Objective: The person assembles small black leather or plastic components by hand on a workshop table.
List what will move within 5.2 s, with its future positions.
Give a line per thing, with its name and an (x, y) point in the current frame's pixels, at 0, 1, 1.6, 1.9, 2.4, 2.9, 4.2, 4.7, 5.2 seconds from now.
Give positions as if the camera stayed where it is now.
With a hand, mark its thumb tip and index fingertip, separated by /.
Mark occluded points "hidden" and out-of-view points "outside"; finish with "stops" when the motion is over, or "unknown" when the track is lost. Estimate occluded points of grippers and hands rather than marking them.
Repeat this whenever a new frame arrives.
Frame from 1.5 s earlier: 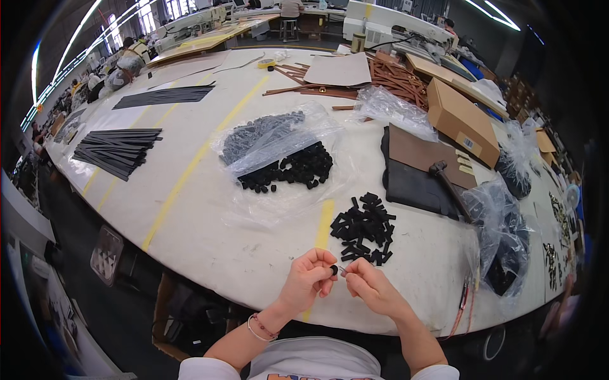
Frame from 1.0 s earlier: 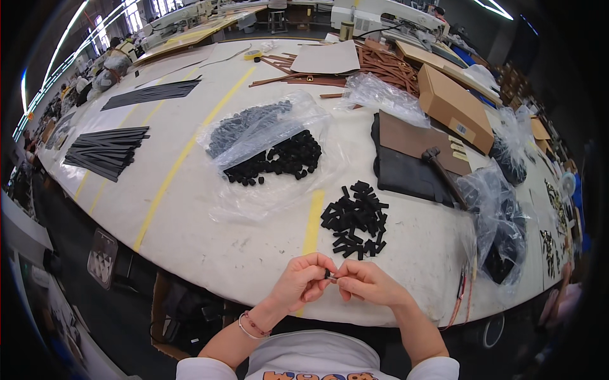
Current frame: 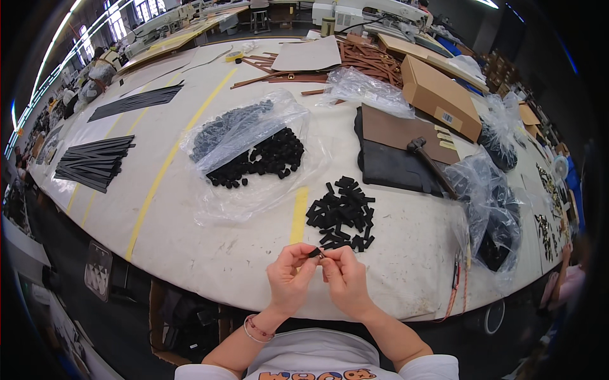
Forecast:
metal tweezers: (323, 256) (346, 236) (347, 235) (346, 235) (314, 267) (365, 238) (340, 264) (343, 257) (345, 260)
small black leather loop: (315, 253) (269, 257) (268, 255) (267, 253) (296, 270) (261, 259) stops
small black leather loop: hidden hidden hidden hidden hidden (355, 241) (323, 259) (329, 256) (328, 259)
left hand: (312, 257)/(309, 247) (271, 261)/(263, 255) (254, 253)/(253, 246) (266, 258)/(263, 250) (294, 278)/(294, 270) (264, 265)/(255, 263) (310, 257)/(320, 256) (320, 257)/(325, 256) (319, 259)/(324, 262)
right hand: (323, 259)/(325, 259) (348, 239)/(350, 235) (354, 239)/(355, 235) (350, 241)/(351, 235) (306, 273)/(307, 269) (364, 243)/(367, 237) (325, 263)/(328, 264) (330, 261)/(334, 261) (333, 260)/(333, 261)

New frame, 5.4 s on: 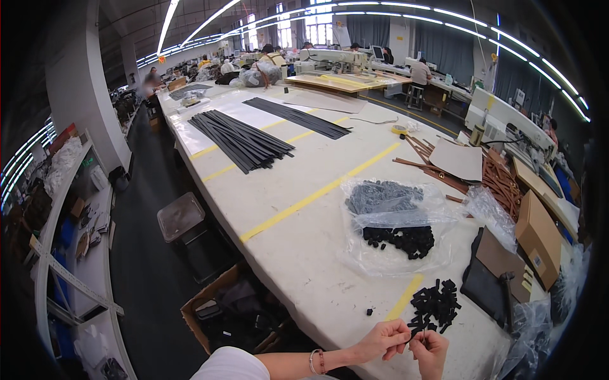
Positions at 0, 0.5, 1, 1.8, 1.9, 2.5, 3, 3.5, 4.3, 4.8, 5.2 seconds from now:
metal tweezers: (424, 341) (425, 341) (414, 351) (422, 344) (427, 347) (405, 336) (402, 341) (398, 348) (408, 331) (411, 340) (447, 327)
small black leather loop: (411, 336) (412, 335) (411, 347) (409, 350) (411, 353) (400, 336) (400, 334) (398, 342) (408, 325) (403, 337) (364, 312)
left hand: (408, 333)/(406, 338) (408, 337)/(407, 341) (408, 337)/(403, 341) (404, 346)/(399, 345) (405, 351)/(399, 350) (394, 335)/(402, 334) (393, 334)/(404, 334) (392, 340)/(401, 342) (402, 327)/(404, 320) (395, 344)/(397, 336) (361, 317)/(363, 308)
right hand: (414, 339)/(414, 339) (411, 340)/(414, 344) (411, 341)/(413, 338) (412, 352)/(412, 347) (414, 354)/(413, 349) (407, 342)/(408, 342) (407, 344)/(401, 344) (403, 352)/(400, 354) (407, 335)/(407, 333) (404, 338)/(402, 340) (443, 329)/(446, 331)

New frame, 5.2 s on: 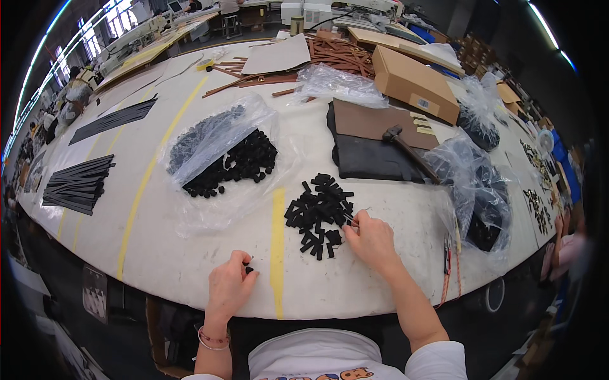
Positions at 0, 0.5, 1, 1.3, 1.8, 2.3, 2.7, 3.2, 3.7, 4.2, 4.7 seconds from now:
metal tweezers: (354, 223) (329, 266) (329, 267) (327, 267) (338, 265) (335, 265) (326, 264) (324, 273) (313, 283) (302, 259) (305, 265)
small black leather loop: (348, 223) (311, 269) (310, 273) (310, 267) (321, 273) (317, 284) (309, 277) (309, 278) (300, 284) (291, 261) (295, 264)
left hand: (253, 273)/(246, 264) (304, 269)/(307, 267) (311, 276)/(313, 274) (305, 272)/(305, 274) (322, 274)/(323, 273) (318, 281)/(315, 282) (307, 269)/(306, 267) (308, 273)/(318, 270) (300, 279)/(310, 278) (292, 263)/(289, 255) (297, 272)/(290, 266)
right hand: (351, 228)/(357, 226) (319, 271)/(324, 267) (316, 277)/(315, 272) (316, 268)/(318, 262) (326, 265)/(327, 258) (326, 279)/(326, 272) (322, 265)/(321, 267) (325, 275)/(322, 279) (319, 284)/(320, 289) (305, 263)/(307, 261) (309, 267)/(309, 267)

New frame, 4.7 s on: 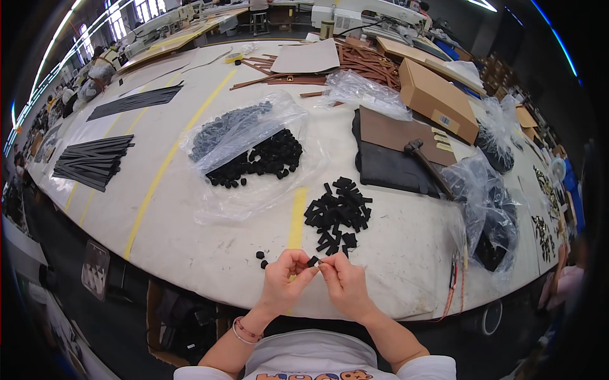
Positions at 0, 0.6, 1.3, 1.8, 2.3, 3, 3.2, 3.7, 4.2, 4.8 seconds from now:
metal tweezers: (321, 263) (356, 239) (343, 258) (346, 260) (343, 266) (345, 270) (345, 268) (336, 269) (323, 271) (322, 285)
small black leather loop: (312, 261) (273, 257) stops
small black leather loop: hidden (350, 239) (330, 266) (328, 258) (328, 261) (331, 273) (332, 276) (326, 271) (316, 267) (316, 280)
left hand: (312, 269)/(307, 263) (270, 264)/(260, 255) (322, 265)/(328, 258) (315, 260)/(321, 261) (322, 269)/(322, 268) (325, 275)/(328, 275) (326, 280)/(326, 278) (320, 272)/(322, 271) (309, 267)/(317, 260) (311, 277)/(321, 275)
right hand: (324, 265)/(325, 266) (354, 244)/(360, 237) (335, 266)/(339, 266) (330, 265)/(329, 258) (332, 267)/(332, 262) (336, 274)/(337, 265) (340, 276)/(333, 269) (328, 270)/(334, 272) (330, 273)/(326, 276) (328, 287)/(330, 290)

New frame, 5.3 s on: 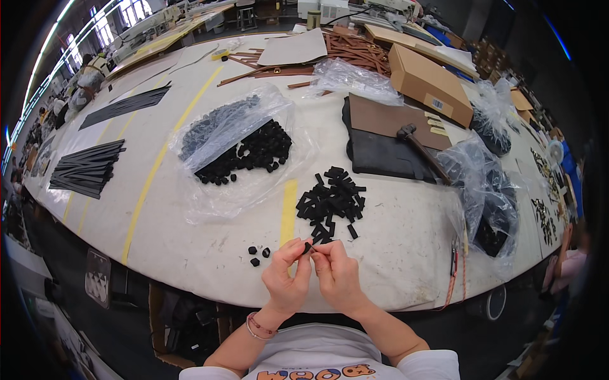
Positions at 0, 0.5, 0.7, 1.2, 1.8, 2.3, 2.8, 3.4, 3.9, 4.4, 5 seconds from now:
metal tweezers: (314, 250) (313, 253) (312, 250) (356, 257) (337, 266) (335, 267) (325, 278) (336, 268) (330, 269) (318, 271) (316, 276)
small black leather loop: (307, 248) (303, 251) (300, 249) (253, 243) (250, 238) stops
small black leather loop: (339, 275) (339, 275) (339, 275) (339, 275) (321, 272) (322, 273) (321, 276) (323, 281) (313, 268) (310, 268) (308, 272)
left hand: (302, 254)/(302, 247) (299, 256)/(296, 247) (300, 255)/(295, 248) (256, 250)/(252, 242) (315, 271)/(318, 267) (317, 272)/(319, 270) (313, 268)/(317, 272) (316, 281)/(315, 281) (310, 269)/(308, 268) (306, 269)/(312, 265) (303, 270)/(314, 266)
right hand: (315, 254)/(318, 251) (318, 256)/(320, 255) (312, 257)/(316, 256) (349, 268)/(355, 257) (327, 278)/(329, 277) (329, 274)/(328, 269) (327, 273)/(327, 269) (330, 283)/(327, 278) (319, 269)/(324, 268) (325, 274)/(322, 278) (323, 280)/(325, 281)

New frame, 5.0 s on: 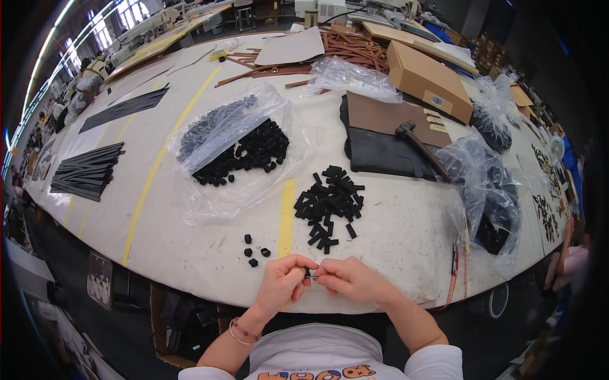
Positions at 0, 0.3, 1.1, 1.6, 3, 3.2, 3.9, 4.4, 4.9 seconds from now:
metal tweezers: (314, 276) (313, 258) (355, 231) (334, 262) (330, 269) (328, 267) (323, 271) (315, 277) (315, 282)
small black leather loop: (306, 272) (304, 259) (272, 253) (254, 248) stops
small black leather loop: hidden hidden (349, 231) (315, 263) (319, 271) (319, 274) (306, 268) (306, 275) (308, 277)
left hand: (302, 270)/(312, 266) (304, 264)/(300, 257) (262, 257)/(259, 252) (310, 261)/(313, 259) (317, 274)/(318, 272) (314, 278)/(312, 276) (301, 269)/(299, 267) (301, 274)/(308, 270) (303, 276)/(314, 274)
right hand: (321, 280)/(323, 281) (316, 263)/(320, 261) (353, 233)/(359, 229) (320, 268)/(323, 268) (325, 270)/(323, 260) (324, 279)/(322, 273) (318, 274)/(320, 272) (320, 280)/(318, 282) (320, 283)/(322, 286)

